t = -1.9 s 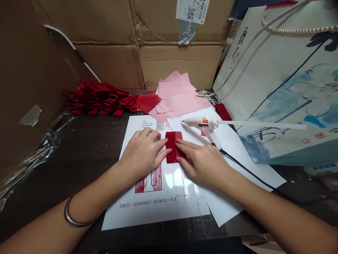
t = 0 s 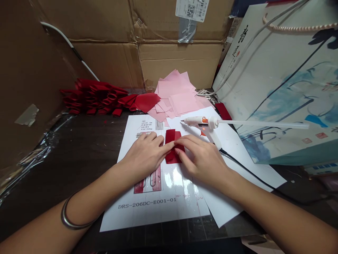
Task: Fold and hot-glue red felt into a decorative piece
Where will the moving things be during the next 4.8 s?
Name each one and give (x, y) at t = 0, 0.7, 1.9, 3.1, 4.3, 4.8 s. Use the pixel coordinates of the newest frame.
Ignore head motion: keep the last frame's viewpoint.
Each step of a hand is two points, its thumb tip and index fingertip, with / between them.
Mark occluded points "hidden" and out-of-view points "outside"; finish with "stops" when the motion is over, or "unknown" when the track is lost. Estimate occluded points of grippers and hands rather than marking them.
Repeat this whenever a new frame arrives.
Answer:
left hand: (168, 150)/(172, 144) (173, 154)/(175, 146) (173, 159)/(178, 143) (165, 150)/(175, 142) (166, 163)/(173, 142) (162, 155)/(162, 134)
right hand: (181, 149)/(174, 147) (183, 155)/(176, 147) (184, 153)/(178, 146) (179, 164)/(166, 154) (178, 167)/(165, 164) (182, 170)/(164, 164)

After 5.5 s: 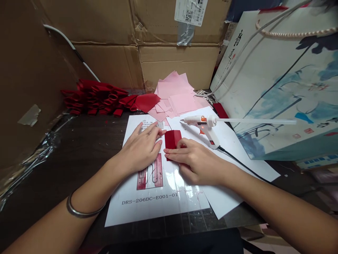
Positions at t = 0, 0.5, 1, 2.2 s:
left hand: (161, 140)/(163, 138) (171, 140)/(171, 140) (169, 148)/(173, 149) (170, 157)/(177, 143)
right hand: (183, 165)/(166, 164) (180, 163)/(167, 162) (176, 158)/(169, 156) (182, 152)/(174, 147)

